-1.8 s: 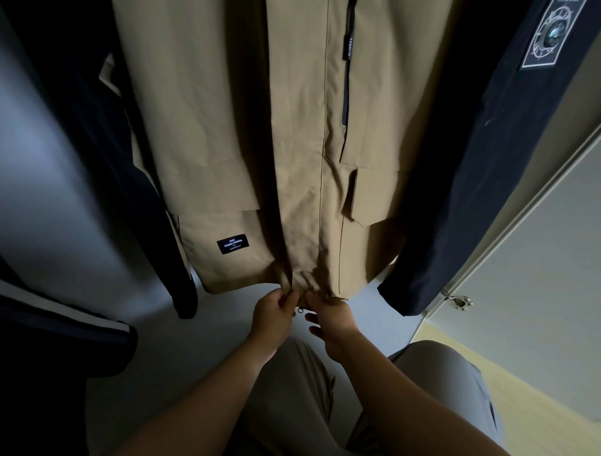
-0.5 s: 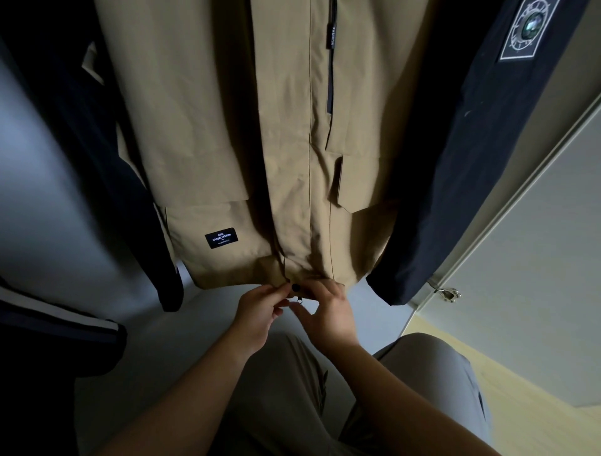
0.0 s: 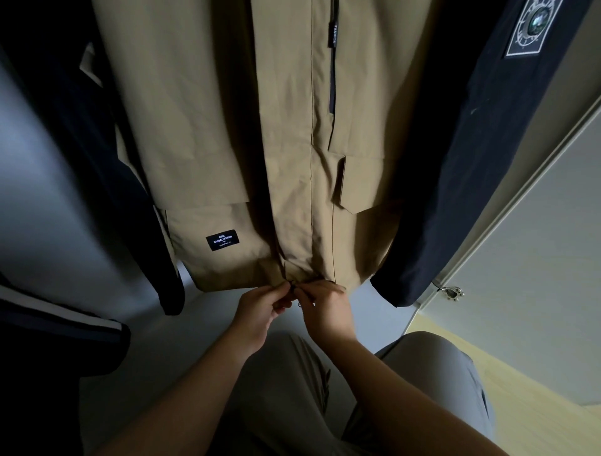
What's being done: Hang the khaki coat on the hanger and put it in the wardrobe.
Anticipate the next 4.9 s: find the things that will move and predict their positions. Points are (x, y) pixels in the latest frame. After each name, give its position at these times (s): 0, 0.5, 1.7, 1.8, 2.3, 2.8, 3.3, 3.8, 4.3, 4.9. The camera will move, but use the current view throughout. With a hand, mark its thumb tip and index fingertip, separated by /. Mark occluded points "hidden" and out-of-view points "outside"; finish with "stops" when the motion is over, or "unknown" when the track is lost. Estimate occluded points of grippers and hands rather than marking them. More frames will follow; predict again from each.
khaki and black coat: (293, 99) (291, 101) (285, 98) (285, 81) (294, 21) (299, 1) (303, 3) outside outside outside
left hand: (286, 285)/(294, 289) (285, 287)/(293, 286) (285, 275)/(278, 289) (283, 246)/(272, 254) outside outside outside outside outside outside
right hand: (298, 289)/(293, 292) (295, 295)/(291, 295) (312, 295)/(314, 310) (324, 261)/(324, 271) outside outside outside outside outside outside

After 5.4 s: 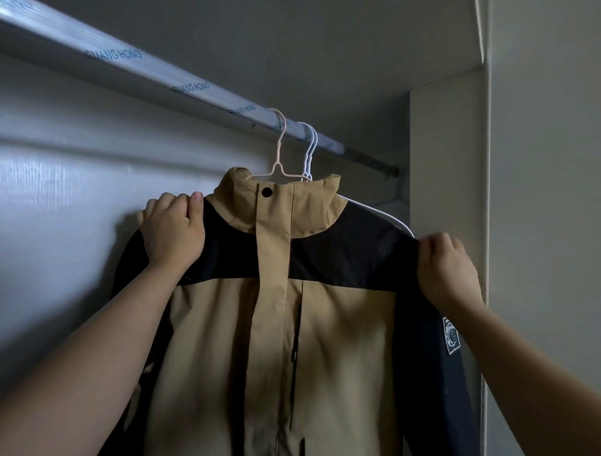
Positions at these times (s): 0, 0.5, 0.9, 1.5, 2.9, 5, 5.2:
khaki and black coat: (277, 348) (275, 341) (269, 338) (277, 339) (283, 327) (280, 301) (281, 309)
pink wire hanger: (278, 169) (280, 168) (290, 168) stops
left hand: (191, 195)/(187, 218) (154, 207)/(150, 232) (142, 200)/(125, 236) (155, 272)/(159, 274) (275, 168)/(266, 183) (221, 164)/(228, 170) (221, 168)/(231, 170)
right hand: (427, 242)/(427, 250) (351, 197)/(361, 215) (357, 205)/(369, 221) (360, 205)/(371, 222) (350, 189)/(329, 164) (361, 155)/(362, 160) (358, 161)/(358, 170)

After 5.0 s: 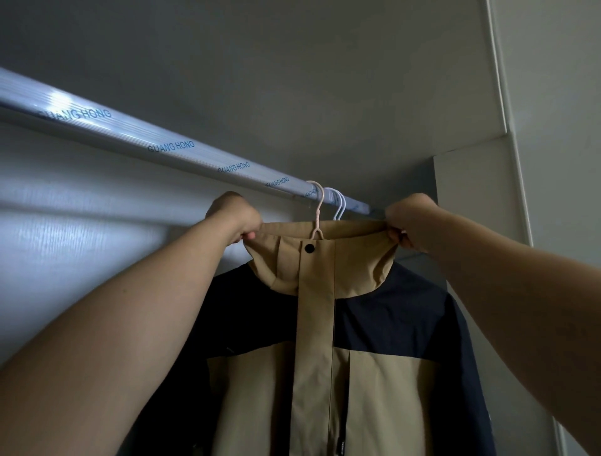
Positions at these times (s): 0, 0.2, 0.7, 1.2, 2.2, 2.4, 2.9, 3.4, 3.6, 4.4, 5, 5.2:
khaki and black coat: (315, 381) (316, 390) (309, 405) (308, 416) (316, 418) (314, 415) (314, 407) (306, 408) (265, 420) (115, 404) stops
pink wire hanger: (317, 232) (317, 232) (315, 233) (314, 233) (315, 233) (316, 233) (316, 233) (299, 215) (244, 201) (94, 201) stops
white wire hanger: (338, 214) (338, 214) (338, 214) (338, 214) (338, 214) (338, 214) (338, 214) (338, 214) (338, 214) (338, 214) (342, 272) (344, 251)
left hand: (252, 229)/(258, 234) (252, 233)/(262, 234) (231, 253)/(206, 287) (215, 252)/(196, 291) (182, 272)/(182, 300) (182, 281)/(181, 306) (315, 247)/(308, 249) (302, 224)/(306, 211) (247, 216)/(260, 207) (291, 253)/(318, 228) (369, 263)/(372, 267) (384, 249)/(365, 239)
right hand: (391, 219)/(394, 224) (388, 225)/(389, 234) (389, 259)/(407, 281) (396, 260)/(414, 276) (431, 275)/(447, 297) (433, 278)/(448, 299) (409, 278)/(422, 298) (402, 292)/(410, 303) (361, 297)/(373, 322) (322, 296)/(315, 340) (432, 305)/(423, 293) (431, 301)/(421, 295)

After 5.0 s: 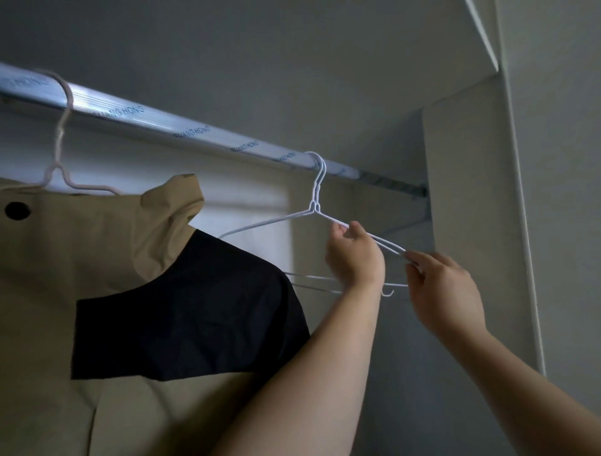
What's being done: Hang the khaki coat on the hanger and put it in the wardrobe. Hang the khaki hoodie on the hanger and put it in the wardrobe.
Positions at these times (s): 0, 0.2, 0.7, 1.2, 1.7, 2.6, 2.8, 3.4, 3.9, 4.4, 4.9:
white wire hanger: (317, 235) (317, 214) (437, 362) outside outside hidden hidden hidden hidden hidden hidden
left hand: (349, 225)/(353, 230) (362, 210)/(345, 201) (478, 314)/(482, 308) outside unknown
right hand: (413, 265)/(406, 254) (411, 261)/(402, 256) (531, 411)/(527, 404) outside unknown

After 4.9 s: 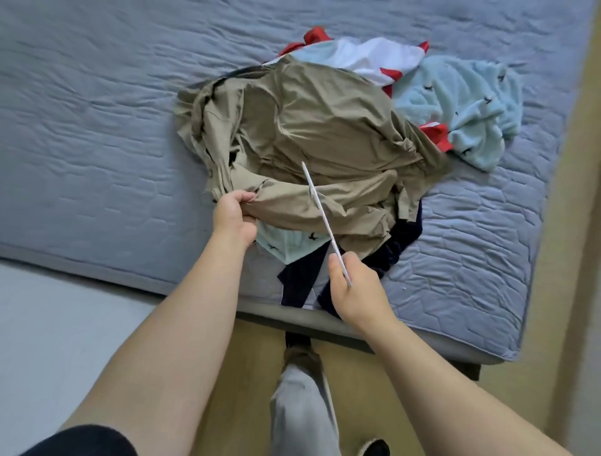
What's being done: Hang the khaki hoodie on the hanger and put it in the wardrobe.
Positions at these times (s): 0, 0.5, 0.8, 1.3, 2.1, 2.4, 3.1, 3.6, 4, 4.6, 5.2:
white wire hanger: (331, 235) (415, 316) outside hidden hidden hidden hidden hidden hidden hidden hidden
khaki hoodie: (305, 155) (352, 215) (461, 411) hidden hidden hidden hidden hidden hidden hidden hidden
left hand: (255, 200)/(253, 195) (255, 268)/(255, 239) outside unknown
right hand: (331, 256)/(340, 280) (434, 336)/(432, 361) outside unknown

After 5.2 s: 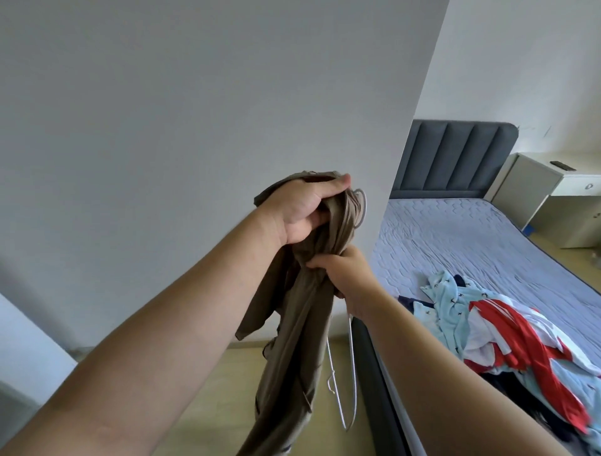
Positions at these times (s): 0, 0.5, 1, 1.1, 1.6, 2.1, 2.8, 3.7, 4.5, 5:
white wire hanger: (345, 320) (356, 314) (402, 308) (413, 307) (487, 325) (498, 311) (503, 308) (548, 317) (428, 318) (362, 336)
khaki hoodie: (300, 296) (322, 341) (353, 325) (359, 324) (404, 335) (422, 314) (433, 318) (462, 318) (345, 341) (257, 402)
left hand: (351, 182)/(350, 186) (307, 320)/(299, 334) (337, 312)/(333, 312) (346, 311)/(348, 307) (338, 254)/(349, 258) (342, 233)/(354, 220) (400, 330)/(396, 342) (381, 222)/(376, 245) (282, 264)/(276, 282) (189, 325)/(194, 293)
right hand: (308, 263)/(310, 256) (331, 244)/(335, 243) (379, 240)/(379, 243) (390, 236)/(387, 241) (466, 259)/(463, 264) (463, 240)/(458, 244) (490, 225)/(473, 228) (530, 252)/(535, 255) (398, 274)/(407, 278) (312, 290)/(335, 305)

